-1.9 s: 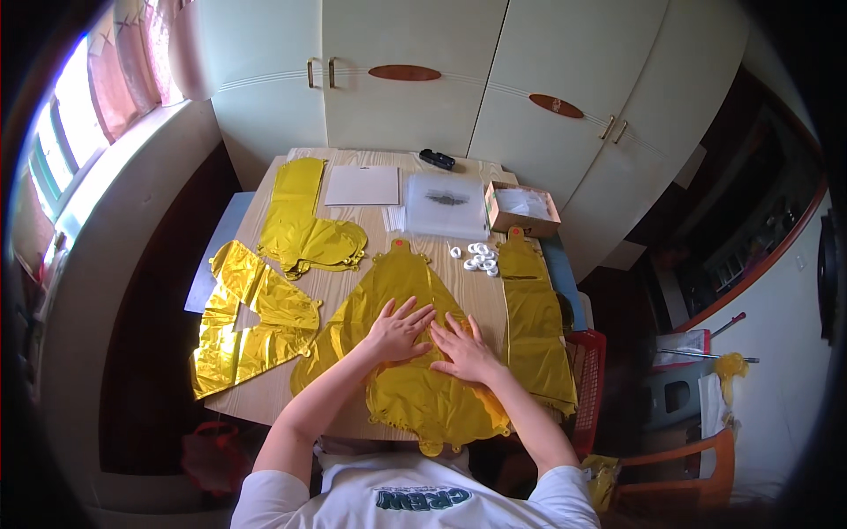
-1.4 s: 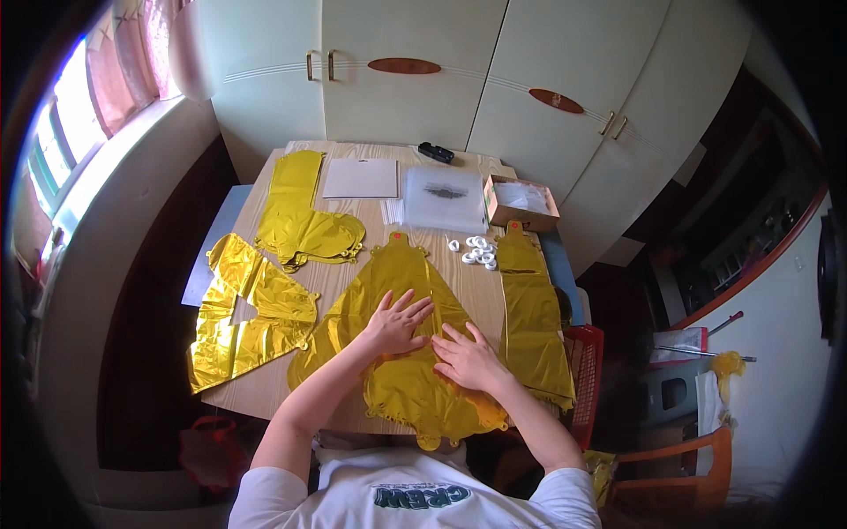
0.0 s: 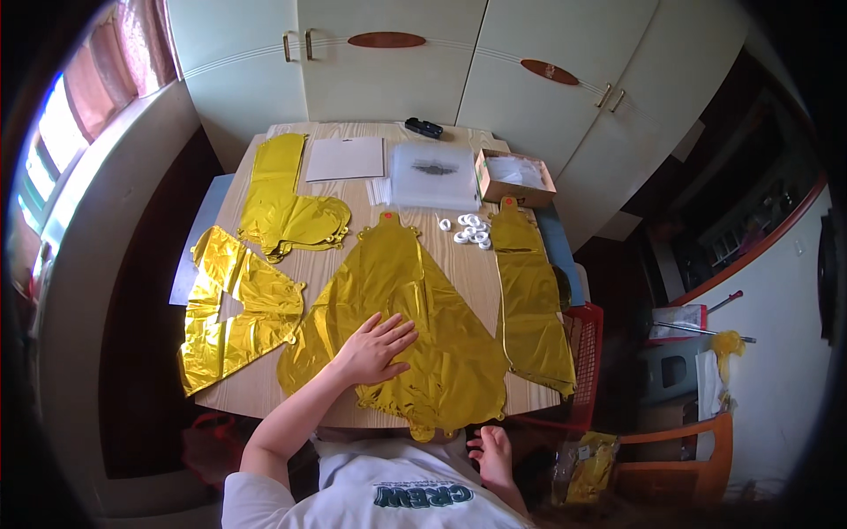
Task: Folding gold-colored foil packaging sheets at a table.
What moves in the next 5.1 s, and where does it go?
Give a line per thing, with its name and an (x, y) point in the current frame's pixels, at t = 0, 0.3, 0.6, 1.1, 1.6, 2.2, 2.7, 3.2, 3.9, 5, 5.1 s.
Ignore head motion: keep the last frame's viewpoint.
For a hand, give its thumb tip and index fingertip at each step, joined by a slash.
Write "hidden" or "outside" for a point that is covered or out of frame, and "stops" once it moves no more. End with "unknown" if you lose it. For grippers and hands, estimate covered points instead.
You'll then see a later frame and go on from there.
right hand: (484, 426)/(483, 428) (472, 418)/(470, 419) (433, 419)/(440, 410) (410, 422)/(409, 418) (405, 426)/(405, 420) (428, 396)/(426, 379) (425, 400)/(427, 371) (424, 413)/(430, 354) (431, 429)/(431, 352) (428, 426)/(431, 377) (429, 425)/(433, 390)

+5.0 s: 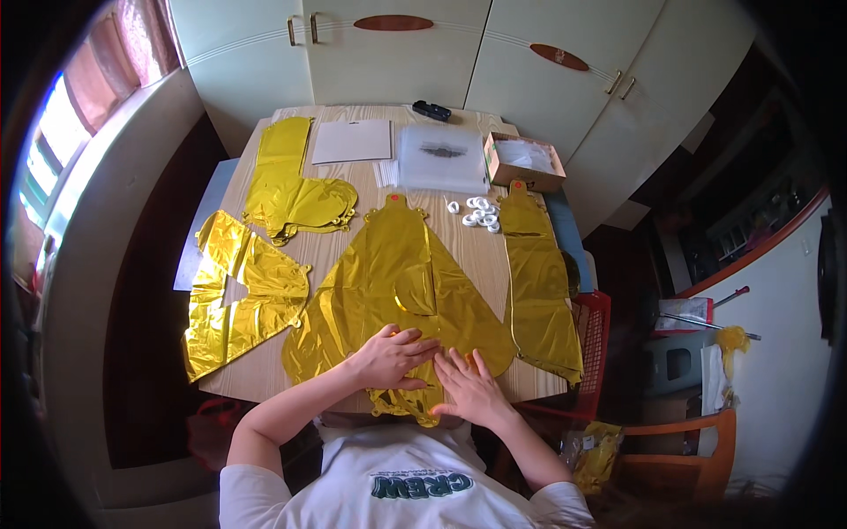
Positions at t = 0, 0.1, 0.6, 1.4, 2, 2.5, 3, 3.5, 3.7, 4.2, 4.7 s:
left hand: (423, 385)/(437, 348) (425, 385)/(438, 348) (424, 384)/(439, 348) (424, 390)/(438, 355) (420, 376)/(433, 344) (420, 377)/(433, 344) (419, 374)/(433, 346) (417, 343)/(423, 321) (434, 307)/(425, 281) (407, 310)/(396, 273) (425, 276)/(410, 272)
right hand: (433, 412)/(437, 362) (435, 412)/(438, 375) (448, 425)/(440, 405) (446, 362)/(443, 333) (477, 344)/(497, 319) (439, 306)/(442, 280) (474, 331)/(500, 324) (474, 337)/(488, 314) (429, 347)/(437, 326) (448, 347)/(439, 330) (438, 360)/(428, 343)

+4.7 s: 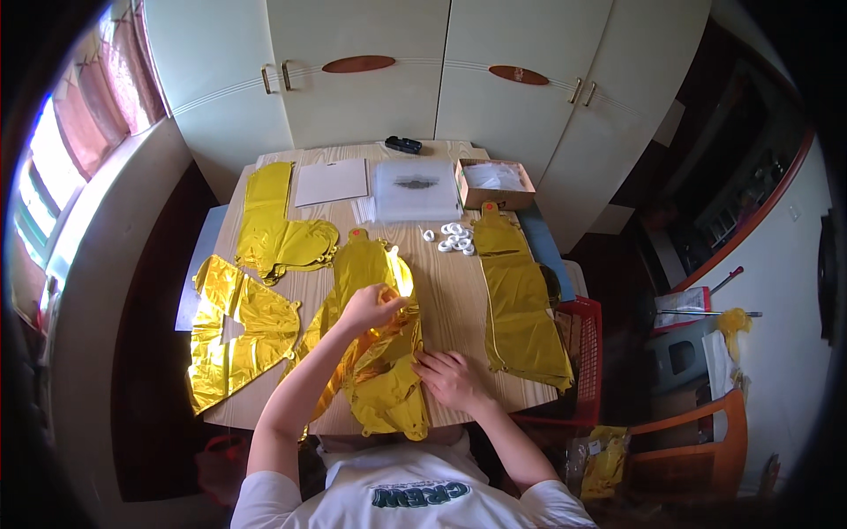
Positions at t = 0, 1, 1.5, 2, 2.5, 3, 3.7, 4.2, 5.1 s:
left hand: (406, 303)/(393, 301) (420, 352)/(421, 315) (411, 371)/(411, 329) (404, 372)/(408, 330) (399, 373)/(403, 333) (399, 373)/(401, 335) (409, 386)/(415, 365) (407, 360)/(410, 336) (403, 300)/(399, 283)

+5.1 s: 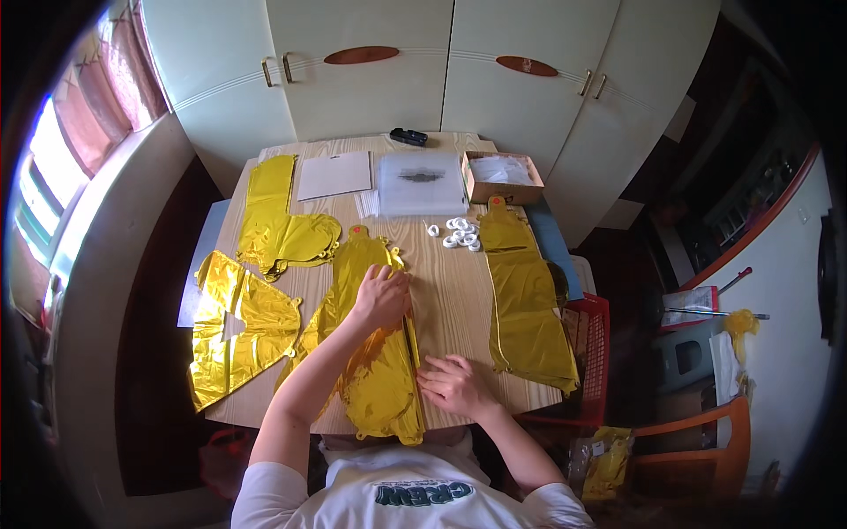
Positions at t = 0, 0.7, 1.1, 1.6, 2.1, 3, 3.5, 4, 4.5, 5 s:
gold foil balloon sheet: (364, 335) (364, 336) (364, 334) (365, 336) (365, 335) (369, 340) (376, 339) (382, 339) (389, 335) (389, 339)
left hand: (407, 297)/(404, 279) (412, 324)/(400, 265) (411, 325)/(401, 264) (413, 326)/(402, 264) (413, 326)/(402, 265) (352, 384)/(340, 337) (363, 382)/(352, 336) (367, 382)/(357, 336) (378, 375)/(367, 331) (377, 374)/(375, 337)
right hand: (425, 389)/(421, 380) (426, 388)/(422, 379) (432, 351)/(419, 341) (437, 368)/(422, 364) (440, 385)/(426, 381) (411, 329)/(417, 298) (409, 329)/(417, 298) (414, 324)/(421, 293) (424, 314)/(430, 285) (455, 443)/(452, 437)

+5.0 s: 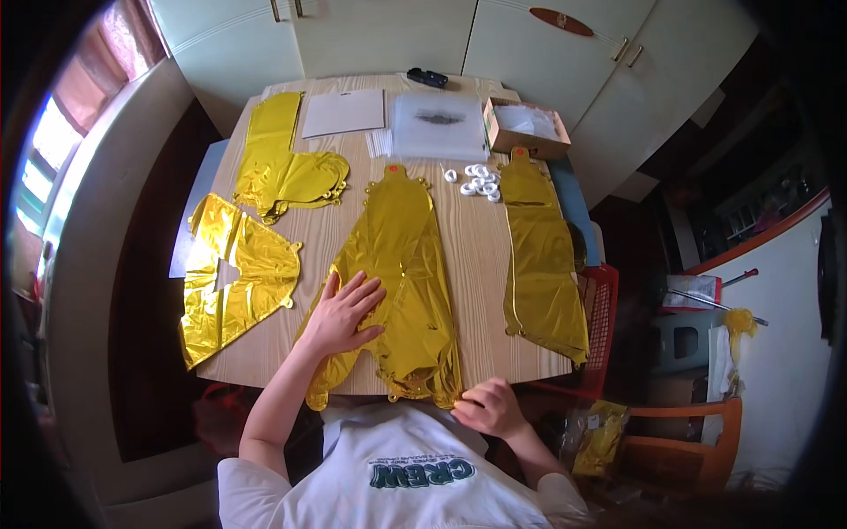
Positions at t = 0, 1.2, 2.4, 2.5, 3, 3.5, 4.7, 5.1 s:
right hand: (459, 408)/(457, 403) (452, 414)/(451, 404) (433, 296)/(436, 259) (432, 296)/(435, 259) (427, 300)/(431, 259) (426, 302)/(431, 261) (429, 302)/(421, 293) (431, 302)/(422, 299)

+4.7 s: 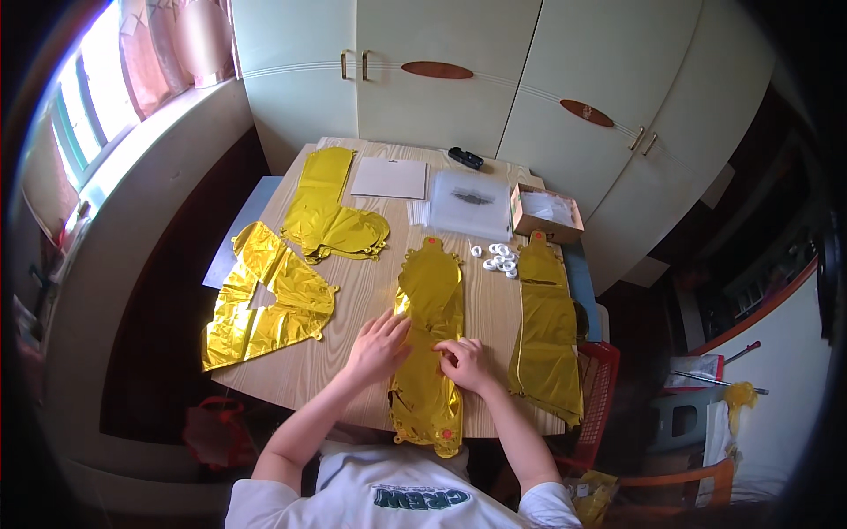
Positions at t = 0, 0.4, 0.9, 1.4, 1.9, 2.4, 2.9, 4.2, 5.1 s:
left hand: (412, 351)/(407, 323) (412, 355)/(409, 314) (407, 339)/(405, 294) stops
right hand: (443, 358)/(437, 349) (445, 358)/(437, 355) (446, 361)/(438, 358) (447, 362)/(437, 360) (412, 375)/(400, 359) (404, 402)/(390, 385) (427, 374)/(416, 355) (421, 386)/(412, 370) (421, 390)/(409, 378)

